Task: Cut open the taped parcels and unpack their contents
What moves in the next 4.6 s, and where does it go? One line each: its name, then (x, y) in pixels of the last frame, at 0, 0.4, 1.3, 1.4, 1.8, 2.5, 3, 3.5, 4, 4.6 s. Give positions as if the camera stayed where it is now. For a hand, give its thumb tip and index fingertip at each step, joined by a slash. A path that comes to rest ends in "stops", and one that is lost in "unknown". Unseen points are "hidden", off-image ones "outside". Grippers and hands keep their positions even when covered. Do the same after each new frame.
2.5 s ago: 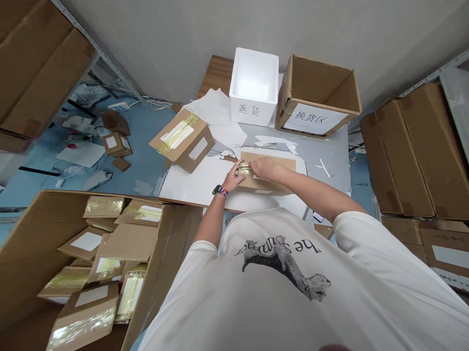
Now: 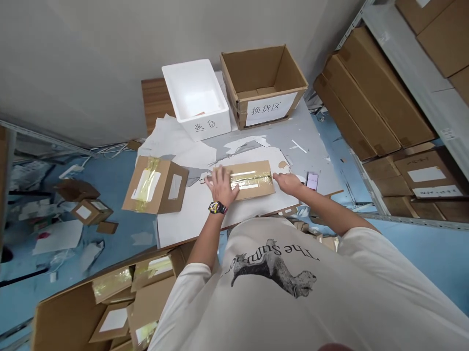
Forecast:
red and black utility knife: (283, 179) (283, 179) (285, 178) (285, 178) (281, 176) (280, 167) (289, 177) (268, 165) (280, 172) (283, 185)
left hand: (238, 185)/(232, 170) (260, 178)/(255, 162) (255, 173)/(252, 162) (255, 173)/(252, 162) (255, 173)/(251, 162) (254, 175)/(252, 164) (258, 181)/(257, 169) (265, 192)/(260, 179) (267, 199)/(263, 180) (267, 199)/(264, 179)
right hand: (279, 181)/(277, 179) (279, 181)/(279, 178) (284, 181)/(281, 177) (284, 181)/(280, 176) (279, 181)/(275, 174) (279, 170)/(275, 163) (290, 178)/(284, 175) (262, 173)/(262, 165) (273, 169)/(275, 172) (274, 185)/(280, 188)

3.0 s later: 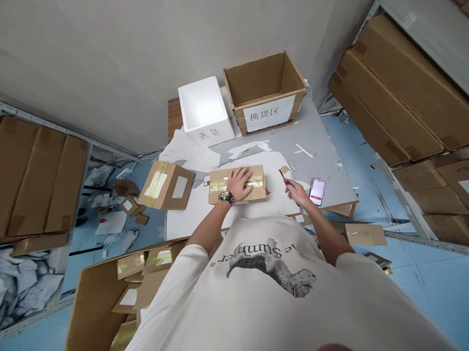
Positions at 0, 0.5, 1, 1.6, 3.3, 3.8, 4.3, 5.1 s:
cardboard parcel with yellow tape: (237, 184) (238, 185) (237, 188) (237, 187) (238, 185) (234, 186) (239, 187) (281, 176)
red and black utility knife: (287, 182) (265, 170) (276, 177) (278, 191) (287, 185) (259, 177) (203, 196) (234, 196)
left hand: (252, 186)/(252, 173) (260, 197)/(256, 184) (262, 204)/(258, 185) (261, 204)/(259, 184) (261, 203)/(258, 180) (259, 189)/(254, 177) (209, 191)/(209, 192) (236, 196)/(236, 196)
right hand: (286, 184)/(283, 181) (258, 178)/(260, 170) (268, 174)/(271, 177) (267, 190)/(274, 194) (270, 193)/(278, 192) (252, 180)/(253, 169) (258, 194)/(254, 184) (260, 200)/(260, 186)

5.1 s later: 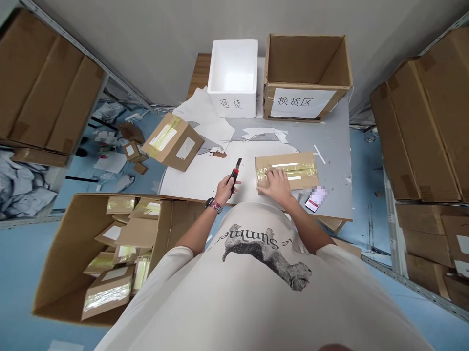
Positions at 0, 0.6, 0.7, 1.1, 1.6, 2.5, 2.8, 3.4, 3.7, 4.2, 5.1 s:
cardboard parcel with yellow tape: (287, 172) (284, 174) (284, 174) (284, 174) (284, 173) (281, 171) (281, 170) (280, 171) (279, 172) (280, 173) (266, 169)
red and black utility knife: (234, 175) (239, 175) (238, 175) (239, 179) (239, 180) (213, 183) (223, 180) (234, 174) (232, 171) (231, 161) (212, 179)
left hand: (236, 175)/(236, 175) (240, 177)/(240, 175) (238, 178)/(239, 176) (240, 181)/(242, 179) (243, 182)/(243, 185) (214, 179)/(220, 185) (227, 182)/(230, 179) (240, 179)/(245, 171) (235, 173)/(241, 168) (231, 166)/(236, 159) (246, 166)/(242, 160)
right hand: (258, 187)/(263, 174) (260, 191)/(259, 176) (256, 190)/(259, 176) (255, 178)/(259, 174) (261, 175)/(261, 173) (270, 170)/(268, 162) (267, 170)/(265, 156) (265, 167)/(263, 156) (265, 168)/(261, 157) (265, 168)/(262, 158) (296, 165)/(292, 164)

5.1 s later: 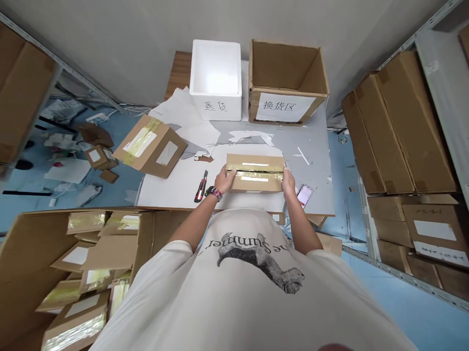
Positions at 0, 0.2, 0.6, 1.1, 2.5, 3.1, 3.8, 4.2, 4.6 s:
cardboard parcel with yellow tape: (255, 173) (249, 172) (248, 169) (246, 166) (242, 174) stops
red and black utility knife: (201, 188) (201, 188) (201, 188) (201, 188) (195, 180) (260, 164) (221, 170) (220, 170) (239, 171)
left hand: (235, 170)/(231, 164) (228, 169)/(225, 163) (225, 169)/(223, 156) (220, 172)/(219, 173) (201, 177)/(202, 181) (218, 175)/(216, 165) (224, 179)/(220, 170) stops
right hand: (284, 167)/(279, 166) (274, 169)/(275, 167) (272, 170)/(274, 160) (274, 179)/(269, 177) (279, 172)/(277, 166) (254, 167)/(257, 166) (235, 175)/(232, 171) (240, 175)/(238, 171) (255, 177)/(253, 175)

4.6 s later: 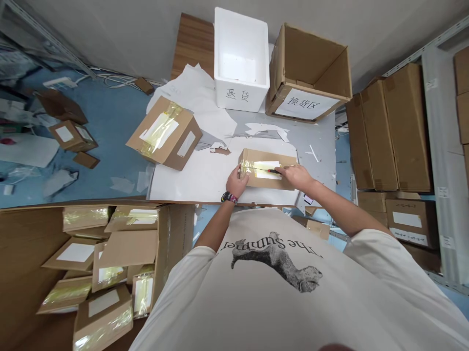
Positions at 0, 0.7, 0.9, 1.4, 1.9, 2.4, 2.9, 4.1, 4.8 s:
red and black utility knife: (281, 171) (315, 177) (316, 177) (326, 179) (300, 170) (304, 174) (299, 180) hidden (306, 167)
left hand: (247, 174)/(241, 164) (242, 172)/(237, 165) (241, 171)/(235, 164) (242, 170)/(238, 162) (270, 172)/(272, 154) (273, 168)/(275, 154) (274, 166)/(274, 153) (279, 185)/(282, 171) (277, 188)/(280, 172)
right hand: (282, 174)/(276, 172) (315, 179)/(307, 175) (314, 179)/(307, 174) (326, 183)/(318, 180) (283, 174)/(289, 167) (301, 176)/(295, 170) (293, 184)/(293, 175) unknown

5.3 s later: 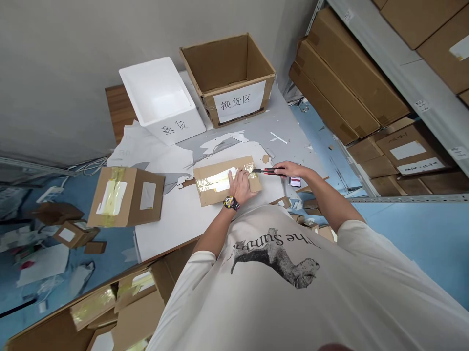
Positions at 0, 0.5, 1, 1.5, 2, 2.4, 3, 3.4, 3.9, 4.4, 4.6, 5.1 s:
cardboard parcel with yellow tape: (227, 180) (226, 180) (228, 179) (227, 179) (233, 177) (248, 174) stops
red and black utility knife: (272, 171) (270, 171) (276, 176) (232, 174) (196, 196) (214, 194) (211, 195) (208, 193) (201, 205) (203, 207) (212, 202) (214, 194)
left hand: (256, 191)/(252, 174) (256, 191)/(252, 174) (258, 191)/(254, 172) (240, 175)/(235, 168) (201, 194)/(202, 196) (217, 194)/(215, 192) (212, 196)/(215, 192) (208, 195)/(213, 191) (203, 203)/(206, 198) (207, 211)/(205, 202) (214, 207)/(214, 198) (213, 201)/(215, 192)
right hand: (271, 173)/(272, 175) (270, 174)/(271, 175) (275, 177)/(276, 178) (242, 186)/(237, 179) (241, 187)/(236, 176) (237, 199)/(230, 181) (235, 196)/(228, 183) (229, 186)/(228, 182) (232, 179)/(226, 176) (234, 180)/(222, 169) stops

